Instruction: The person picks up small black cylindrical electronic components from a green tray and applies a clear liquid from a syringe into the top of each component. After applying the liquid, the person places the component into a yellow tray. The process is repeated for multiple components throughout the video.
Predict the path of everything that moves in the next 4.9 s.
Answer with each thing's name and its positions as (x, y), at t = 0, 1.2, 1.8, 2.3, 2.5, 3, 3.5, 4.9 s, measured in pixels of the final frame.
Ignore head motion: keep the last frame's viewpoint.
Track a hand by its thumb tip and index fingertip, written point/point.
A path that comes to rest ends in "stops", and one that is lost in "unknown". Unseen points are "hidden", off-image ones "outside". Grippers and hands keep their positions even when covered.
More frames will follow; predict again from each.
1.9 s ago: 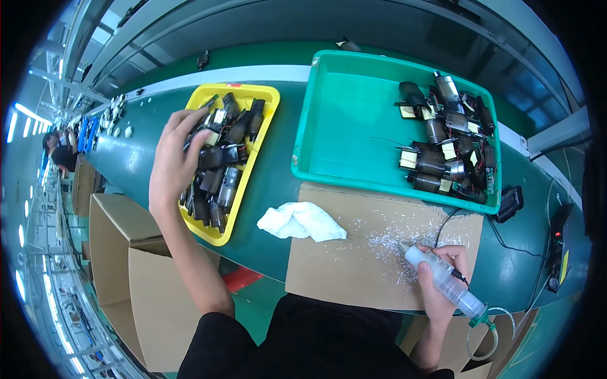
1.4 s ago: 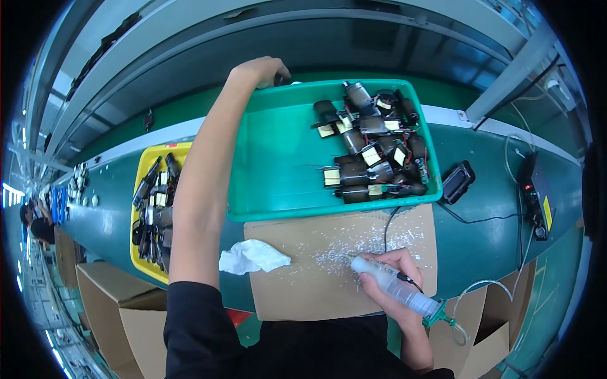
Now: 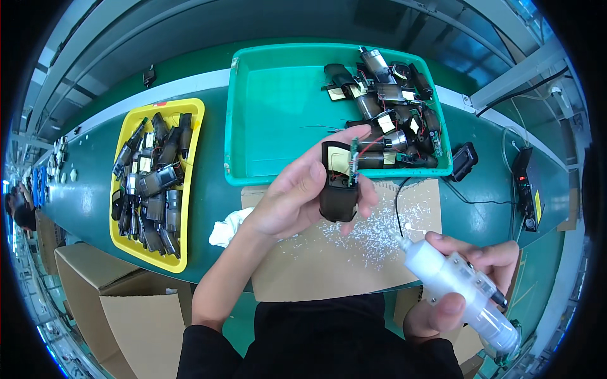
glue dispensing syringe: (461, 292) (430, 290) (431, 291) (433, 297) (434, 297) (433, 299) (441, 298) (417, 268)
black cylindrical component: (340, 185) (346, 223) (346, 225) (344, 228) (344, 229) (342, 230) (337, 205) hidden
black cylindrical component: (361, 139) (361, 139) (361, 139) (361, 139) (361, 139) (361, 139) (361, 139) (340, 89)
left hand: (310, 154)/(360, 127) (334, 243)/(369, 209) (336, 245)/(369, 212) (333, 249)/(367, 216) (333, 251)/(368, 218) (330, 252)/(368, 220) (344, 229)/(368, 190) (336, 95)/(329, 81)
right hand: (429, 299)/(475, 253) (382, 296)/(437, 253) (384, 294)/(441, 255) (385, 300)/(443, 259) (390, 297)/(445, 260) (393, 299)/(444, 262) (415, 304)/(460, 256) (378, 252)/(398, 233)

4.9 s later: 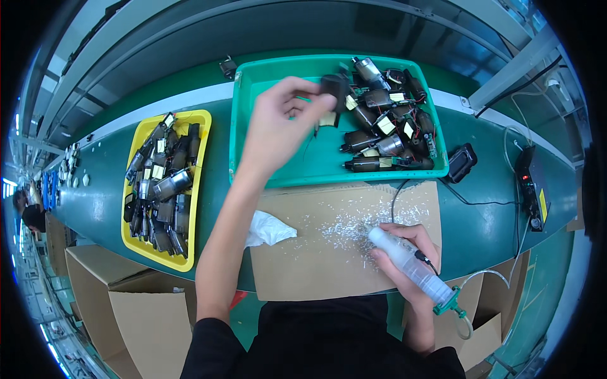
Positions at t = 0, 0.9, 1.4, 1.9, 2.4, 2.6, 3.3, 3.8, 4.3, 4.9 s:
glue dispensing syringe: (414, 268) (421, 265) (429, 274) (406, 285) (399, 292) (400, 292) (400, 293) (403, 294) (402, 295) (414, 293)
black cylindrical component: (331, 98) (264, 113) (321, 188) (328, 212) (322, 216) stops
left hand: (328, 103)/(322, 90) (284, 129)/(281, 115) (304, 178)/(354, 168) (315, 228)/(353, 199) (313, 248)/(348, 207) (307, 252)/(346, 209) (304, 255)/(354, 210) (304, 258)/(347, 214) (303, 259)/(348, 217) (309, 244)/(353, 206)
right hand: (376, 253)/(394, 234) (382, 247)/(403, 226) (375, 276)/(425, 228) (350, 278)/(391, 241) (353, 286)/(390, 241) unknown

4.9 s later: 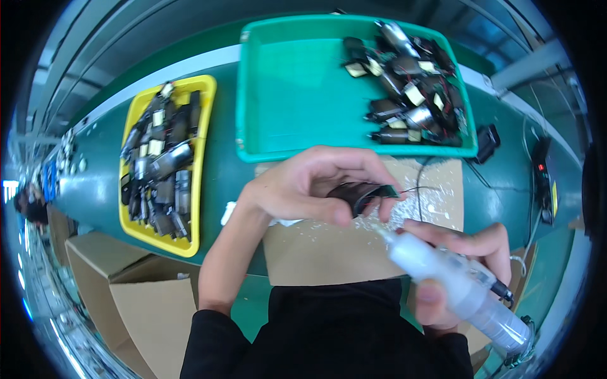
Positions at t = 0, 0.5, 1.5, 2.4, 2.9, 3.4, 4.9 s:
glue dispensing syringe: (459, 291) (452, 241) (450, 244) (458, 250) (476, 287) (464, 290) (458, 294)
black cylindrical component: (358, 197) (163, 128) hidden hidden hidden hidden hidden
black cylindrical component: hidden hidden (242, 51) (321, 125) (377, 187) (373, 208) (370, 206)
left hand: (348, 233)/(391, 185) (182, 120)/(178, 82) (270, 48)/(279, 41) (290, 78)/(360, 102) (355, 192)/(396, 179) (355, 230)/(395, 192) (351, 245)/(391, 196)
right hand: (411, 288)/(448, 239) (414, 222)/(427, 210) (412, 225)/(428, 214) (419, 225)/(437, 212) (435, 289)/(476, 237) (415, 289)/(461, 239) (406, 283)/(453, 243)

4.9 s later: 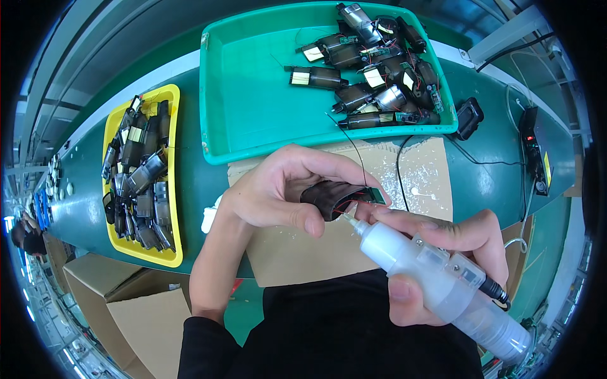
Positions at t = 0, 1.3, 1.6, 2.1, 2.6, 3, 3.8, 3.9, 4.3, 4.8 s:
glue dispensing syringe: (444, 289) (457, 295) (431, 232) (420, 230) (408, 239) (415, 234) (473, 263) (461, 260) (445, 281) (437, 286)
black cylindrical component: (336, 198) (340, 184) (170, 145) hidden hidden hidden hidden hidden hidden hidden
black cylindrical component: (436, 30) (436, 30) (436, 30) (436, 30) outside outside (307, 142) (316, 164) (324, 185) (321, 191)
left hand: (315, 243)/(362, 184) (333, 216)/(370, 162) (191, 154)/(175, 117) (260, 10)/outside (442, 40)/(447, 33) outside (277, 126)/(343, 106) (293, 169)/(353, 134) (303, 217)/(349, 157) (316, 227)/(350, 161)
right hand: (384, 279)/(433, 232) (421, 309)/(457, 241) (392, 213)/(409, 195) (382, 214)/(396, 194) (378, 220)/(390, 201) (381, 216)/(397, 200) (435, 255)/(465, 200) (416, 264)/(456, 198) (377, 277)/(427, 217) (367, 277)/(420, 223)

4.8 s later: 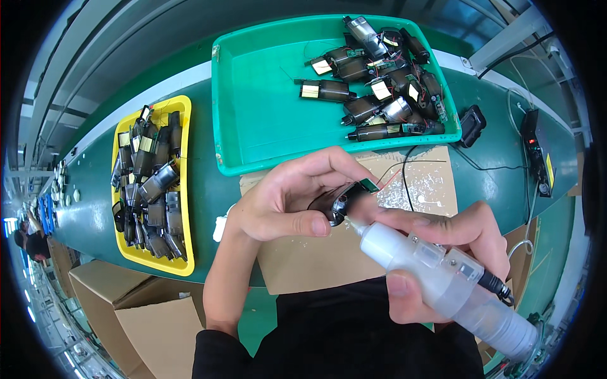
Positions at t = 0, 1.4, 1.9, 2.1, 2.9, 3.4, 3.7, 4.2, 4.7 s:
glue dispensing syringe: (448, 287) (439, 301) (443, 300) (441, 300) (460, 291) (432, 213) (426, 215) (422, 219) (426, 225)
black cylindrical component: (340, 202) (339, 210) (339, 210) (338, 211) (354, 186) (146, 153) (152, 161) (148, 170) (148, 170)
left hand: (337, 235)/(365, 173) (325, 254)/(361, 190) (325, 255)/(366, 190) (324, 254)/(365, 191) (333, 223)/(369, 171) (138, 175)/(118, 157) (141, 180)/(123, 168) (367, 104)/(368, 72) (332, 64)/(324, 41)
right hand: (383, 281)/(431, 230) (373, 297)/(426, 243) (379, 298)/(431, 245) (378, 299)/(428, 246) (426, 276)/(460, 233) (396, 202)/(397, 195) (394, 203)/(400, 195) (395, 205)/(405, 197) (395, 208)/(406, 200)

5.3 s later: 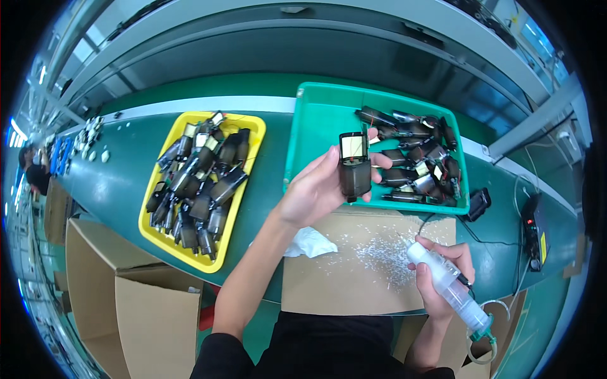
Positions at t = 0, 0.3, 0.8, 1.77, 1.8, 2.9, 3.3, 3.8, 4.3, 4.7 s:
glue dispensing syringe: (450, 288) (457, 297) (440, 303) (439, 304) (438, 304) (439, 306) (439, 308) (440, 304) (437, 275) (438, 282)
black cylindrical component: (354, 168) (367, 208) (373, 225) (372, 231) (372, 232) (372, 237) (371, 237) (281, 188) (213, 150) (214, 164)
left hand: (340, 146)/(372, 133) (356, 199)/(394, 189) (363, 239)/(391, 212) (368, 248)/(388, 217) (367, 248)/(389, 218) (365, 253)/(390, 225) (362, 254)/(391, 227) (367, 251)/(397, 224) (224, 158)/(218, 133) (379, 161)/(378, 146)
right hand: (420, 264)/(438, 254) (424, 286)/(456, 257) (392, 284)/(429, 261) (389, 290)/(427, 265) (389, 289)/(427, 265) (391, 291)/(428, 268) (392, 296)/(430, 268) (405, 301)/(443, 265) (410, 257)/(422, 252) (411, 261)/(424, 255)

